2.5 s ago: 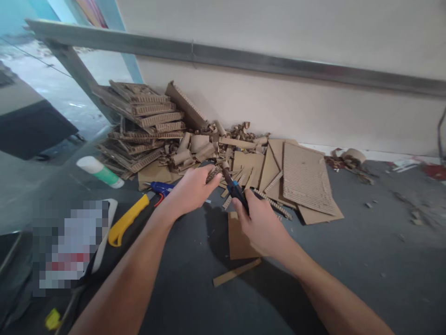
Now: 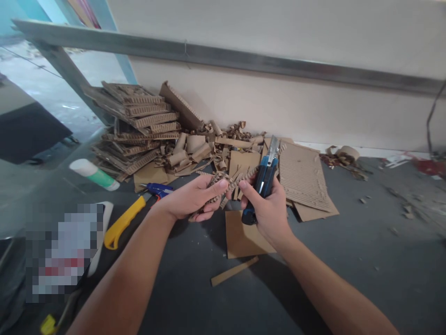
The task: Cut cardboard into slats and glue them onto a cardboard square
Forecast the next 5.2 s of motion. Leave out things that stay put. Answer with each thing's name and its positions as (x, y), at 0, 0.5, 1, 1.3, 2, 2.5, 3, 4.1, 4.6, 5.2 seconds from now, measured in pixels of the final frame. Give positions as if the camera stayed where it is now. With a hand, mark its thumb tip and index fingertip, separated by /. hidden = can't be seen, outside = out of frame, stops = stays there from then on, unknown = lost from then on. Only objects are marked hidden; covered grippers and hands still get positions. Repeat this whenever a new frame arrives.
blue and black utility knife: (263, 182) (264, 180) (262, 181) (260, 181) (238, 191) (234, 194) (231, 201) (234, 200) (254, 203) (255, 212)
bunch of cardboard slats: (221, 188) (223, 190) (223, 186) (221, 186) (209, 174) (212, 180) (212, 188) (214, 193) (212, 226) (215, 220)
left hand: (230, 182)/(226, 199) (233, 185)/(228, 201) (237, 189)/(229, 201) (235, 188)/(222, 198) (223, 175)/(213, 186) (221, 184)/(217, 187) (220, 191)/(210, 197) (222, 194)/(214, 206) (224, 212)/(223, 228) (226, 219)/(224, 219)
right hand: (242, 181)/(252, 181) (240, 182)/(253, 181) (240, 182)/(252, 180) (242, 180)/(251, 181) (234, 196)/(239, 202) (232, 202)/(235, 209) (229, 205)/(233, 209) (230, 205)/(231, 210) (236, 204)/(244, 203) (232, 217)/(245, 212)

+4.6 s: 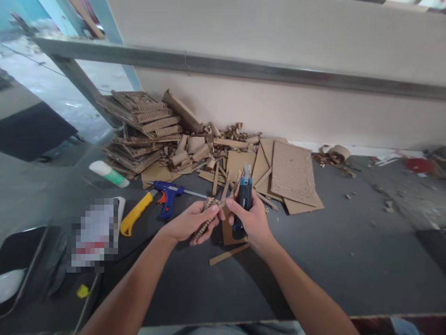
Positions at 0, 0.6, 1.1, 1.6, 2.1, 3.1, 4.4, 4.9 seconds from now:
blue and black utility knife: (244, 198) (241, 205) (242, 206) (241, 207) (238, 208) (266, 194) (280, 210) (280, 210)
bunch of cardboard slats: (210, 217) (212, 212) (212, 215) (212, 217) (217, 221) (200, 221) (203, 210) (206, 211)
cardboard square: (239, 226) (239, 226) (239, 226) (239, 226) (239, 226) (239, 226) (246, 226) (231, 231)
left hand: (220, 206)/(219, 219) (221, 212)/(220, 212) (219, 215)/(221, 213) (220, 217)/(220, 216) (218, 220)/(220, 219) (208, 199)/(211, 205) (218, 206)/(204, 187) (214, 210)/(208, 189)
right hand: (229, 199)/(237, 199) (226, 210)/(238, 206) (226, 215)/(236, 206) (227, 217)/(235, 210) (229, 218)/(234, 212) (261, 198)/(265, 197) (252, 206)/(252, 204) (238, 216)/(240, 212)

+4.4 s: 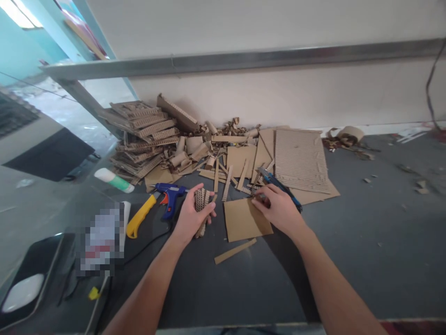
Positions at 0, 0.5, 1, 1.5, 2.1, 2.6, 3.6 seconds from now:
bunch of cardboard slats: (203, 207) (207, 208) (183, 213) stops
blue hot glue gun: (171, 194) (171, 194) (171, 194) (194, 175) (234, 187) (269, 172) (277, 177)
cardboard square: (247, 219) (233, 226) stops
left hand: (217, 201)/(203, 184) (215, 206)/(207, 186) (177, 209)/(167, 210) (192, 199)/(183, 194) (227, 231)/(229, 206) (223, 211)/(225, 207) (221, 230)/(220, 225)
right hand: (254, 199)/(255, 197) (241, 211)/(243, 206) (246, 204)/(246, 205) (237, 211)/(234, 211) (231, 212)/(228, 211) (262, 190)/(255, 190) (262, 187)/(270, 195)

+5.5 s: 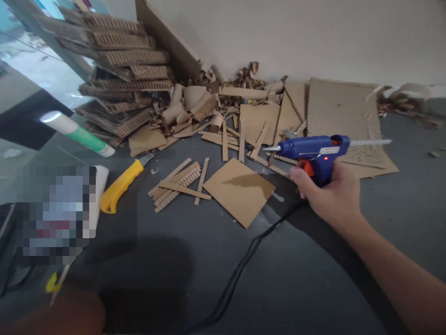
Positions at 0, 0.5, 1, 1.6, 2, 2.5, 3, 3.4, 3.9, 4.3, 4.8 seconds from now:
blue hot glue gun: (315, 154) (322, 148) (328, 145) (330, 151) (315, 154) (285, 161) (285, 159) (291, 156) (268, 163) (270, 161) (274, 165)
cardboard square: (239, 191) (239, 191) (245, 193) (252, 195) (249, 200) (256, 208) (247, 195) (248, 196) (252, 201) (251, 201) (249, 209)
right hand: (292, 169)/(303, 177) (302, 161)/(302, 169) (312, 156)/(311, 162) (313, 163)/(325, 174) (303, 169)/(317, 177) (281, 174)/(301, 175) (280, 171)/(300, 176) (285, 168)/(309, 177) (271, 175)/(280, 174) (273, 173)/(276, 164) (273, 175)/(286, 174)

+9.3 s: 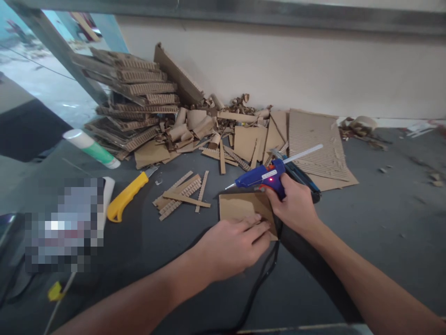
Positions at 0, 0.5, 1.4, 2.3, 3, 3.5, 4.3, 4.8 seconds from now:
blue hot glue gun: (263, 177) (263, 178) (255, 181) (261, 181) (264, 181) (268, 179) (271, 179) (272, 180)
right hand: (265, 187)/(272, 187) (262, 188)/(271, 189) (260, 191)/(267, 193) (269, 190)/(271, 185) (270, 190)/(274, 183) (274, 190)/(275, 182) (278, 189)/(279, 184) (278, 190)/(281, 185)

